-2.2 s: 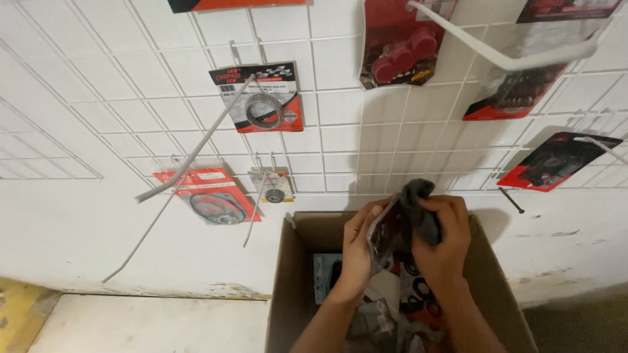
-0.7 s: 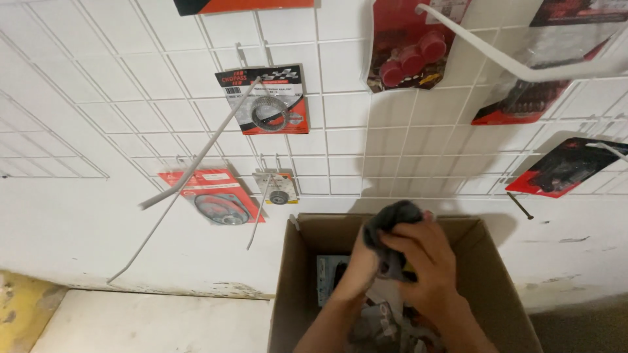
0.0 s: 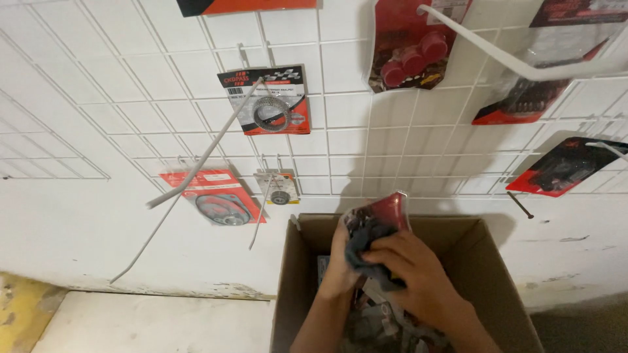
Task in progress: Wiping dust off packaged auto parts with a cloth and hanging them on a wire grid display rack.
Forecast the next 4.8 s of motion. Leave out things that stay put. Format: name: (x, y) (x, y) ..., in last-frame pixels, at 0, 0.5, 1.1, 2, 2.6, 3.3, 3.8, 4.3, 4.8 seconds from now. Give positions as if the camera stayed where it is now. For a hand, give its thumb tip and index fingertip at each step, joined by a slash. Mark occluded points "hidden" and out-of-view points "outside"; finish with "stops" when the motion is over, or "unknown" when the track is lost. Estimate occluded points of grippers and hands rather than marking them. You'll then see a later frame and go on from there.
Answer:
dark gray cloth: (370, 251) (403, 228) (385, 237) (426, 211) (402, 235) (400, 241) (384, 244) (419, 218) (410, 222)
red blister pack of rollers: (378, 222) (371, 226) (402, 227) (391, 240) (352, 221) (386, 239) (394, 226) (384, 238) (384, 238)
left hand: (365, 216)/(383, 207) (365, 213)/(382, 206) (385, 222)/(401, 214) (378, 219)/(389, 213) (379, 221)/(392, 210) (379, 218)/(393, 210) (381, 212)/(394, 217) (379, 212)/(395, 205) (382, 213)/(396, 210)
right hand: (394, 283)/(370, 256) (407, 261)/(393, 231) (393, 261)/(387, 240) (423, 238)/(422, 212) (411, 262)/(399, 233) (399, 259)/(395, 231) (395, 266)/(386, 237) (409, 240)/(413, 216) (402, 243)/(406, 221)

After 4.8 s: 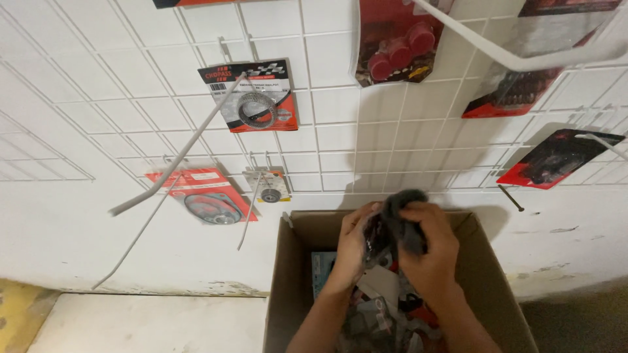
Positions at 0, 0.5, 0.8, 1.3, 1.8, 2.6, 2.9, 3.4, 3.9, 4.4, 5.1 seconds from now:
dark gray cloth: (403, 219) (375, 239) (374, 237) (372, 231) (376, 221) (380, 223) (381, 224) (393, 214) (372, 251) (393, 225) (374, 241)
red blister pack of rollers: (378, 235) (390, 224) (382, 218) (357, 214) (377, 240) (374, 242) (371, 238) (375, 236) (363, 220) (362, 217) (375, 214)
left hand: (375, 210)/(389, 206) (378, 213)/(391, 209) (361, 210)/(368, 202) (340, 215)/(351, 199) (366, 221)/(375, 214) (360, 225)/(363, 206) (381, 245)/(373, 211) (348, 215)/(360, 209) (340, 210)/(354, 208) (341, 209)/(358, 202) (354, 218)/(359, 203)
right hand: (395, 240)/(399, 218) (380, 259)/(380, 237) (381, 258)/(378, 235) (378, 259)/(372, 234) (378, 248)/(372, 226) (388, 252)/(378, 224) (392, 253)/(376, 226) (400, 252)/(385, 223) (407, 270)/(378, 250) (408, 255)/(386, 228) (382, 266)/(377, 242)

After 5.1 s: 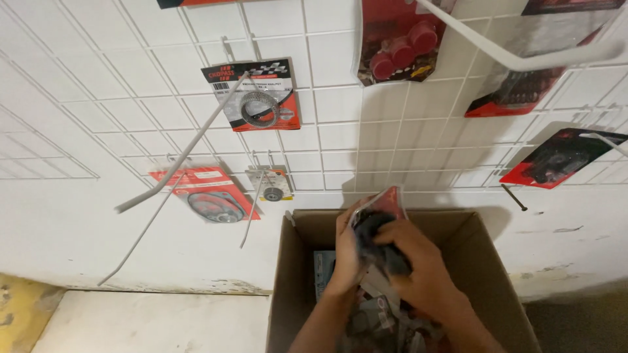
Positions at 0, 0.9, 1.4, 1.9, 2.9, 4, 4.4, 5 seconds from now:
dark gray cloth: (378, 240) (423, 206) (417, 242) (447, 233) (383, 232) (410, 210) (390, 233) (420, 222)
red blister pack of rollers: (379, 214) (387, 229) (394, 229) (400, 216) (384, 224) (390, 238) (376, 236) (381, 234)
left hand: (358, 218)/(363, 203) (380, 208)/(393, 203) (391, 211)/(402, 203) (394, 220)/(365, 179) (357, 200)/(392, 181) (370, 204)/(402, 204) (363, 198)/(404, 186) (355, 195)/(399, 185)
right hand: (386, 265)/(382, 241) (415, 222)/(421, 204) (407, 233)/(418, 214) (436, 234)/(449, 204) (392, 258)/(385, 239) (395, 229)/(405, 212) (379, 260)/(386, 244) (407, 232)/(414, 229)

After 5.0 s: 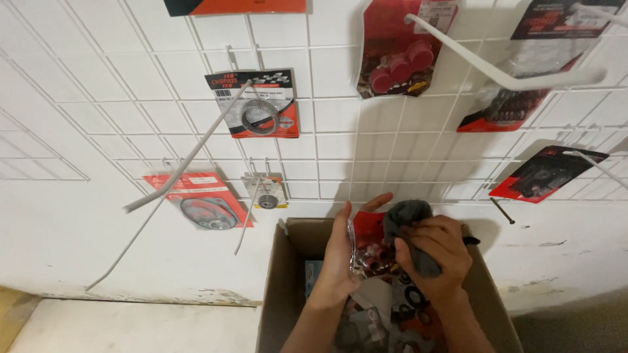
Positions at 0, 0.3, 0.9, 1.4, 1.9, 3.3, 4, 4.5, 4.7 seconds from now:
dark gray cloth: (410, 230) (383, 254) (354, 275) (383, 238) (404, 329) (410, 286) stops
red blister pack of rollers: (373, 242) (357, 230) (353, 227) (369, 232) (366, 242) (443, 96) (412, 62) (403, 54) (402, 49)
left hand: (348, 203)/(391, 194) (323, 201)/(358, 190) (310, 203)/(345, 188) (351, 212)/(378, 195) (356, 229)/(361, 223) (411, 97)/(396, 18) (381, 52)/(364, 1) (380, 35)/outside (377, 37)/outside
right hand: (398, 241)/(404, 238) (370, 271)/(379, 270) (343, 298)/(348, 294) (366, 255)/(378, 243) (379, 311)/(379, 296) (510, 120)/(610, 6) (461, 76)/outside (437, 56)/outside (433, 51)/outside

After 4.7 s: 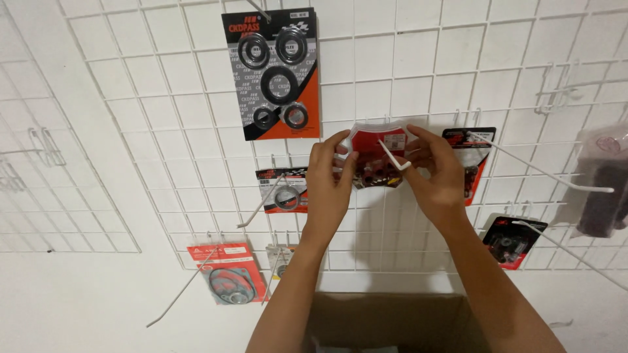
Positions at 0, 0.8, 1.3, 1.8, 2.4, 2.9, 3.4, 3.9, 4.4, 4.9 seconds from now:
dark gray cloth: (398, 334) (398, 334) (398, 334) (418, 310) (401, 293) (395, 250) (375, 240) (357, 245) (373, 240) (364, 240)
red blister pack of rollers: (378, 157) (372, 180) stops
black blister pack with red logo: hidden hidden hidden hidden (378, 330) (385, 299) (378, 294) (382, 297) (383, 302) (383, 306)
left hand: (355, 152)/(349, 131) (353, 219)/(355, 220) (368, 309)/(365, 307) outside (377, 320)/(377, 305) (394, 291)/(384, 261) (360, 259)/(376, 253) (358, 275)/(371, 272) (370, 267)/(382, 270) (369, 263)/(383, 266)
right hand: (392, 159)/(408, 126) (400, 235)/(398, 222) outside/(404, 318) (405, 332)/(403, 298) (395, 322)/(396, 295) (397, 285)/(419, 260) (389, 285)/(390, 269) (375, 296)/(376, 278) (396, 284)/(399, 271) (383, 286)/(383, 270)

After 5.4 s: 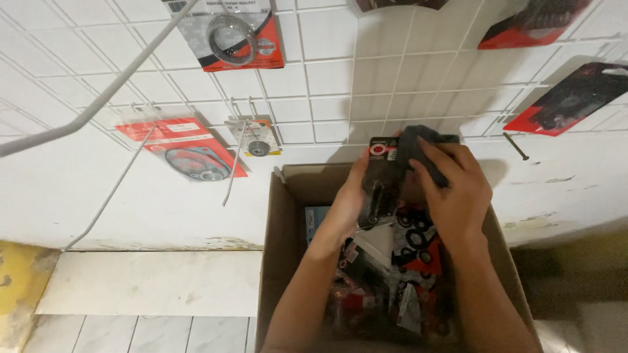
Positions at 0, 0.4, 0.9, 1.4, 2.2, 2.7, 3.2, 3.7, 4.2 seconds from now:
dark gray cloth: (422, 152) (392, 168) (416, 157) (394, 167) (363, 201) (384, 181) (381, 183) (380, 232) (399, 205)
black blister pack with red logo: (385, 181) (380, 181) (382, 183) (385, 191) (362, 170) (370, 172) (371, 170) (363, 168) (358, 167)
left hand: (376, 142)/(378, 141) (368, 148)/(387, 144) (376, 148)/(387, 145) (374, 148)/(393, 147) (345, 153)/(377, 141) (349, 152)/(384, 147) (351, 146)/(380, 144) (315, 145)/(372, 126) (313, 141)/(370, 125)
right hand: (408, 162)/(414, 144) (393, 178)/(388, 164) (416, 169)/(401, 160) (404, 180)/(390, 171) (385, 227)/(360, 218) (395, 213)/(373, 199) (394, 210)/(372, 206) (384, 242)/(373, 227) (401, 222)/(390, 207)

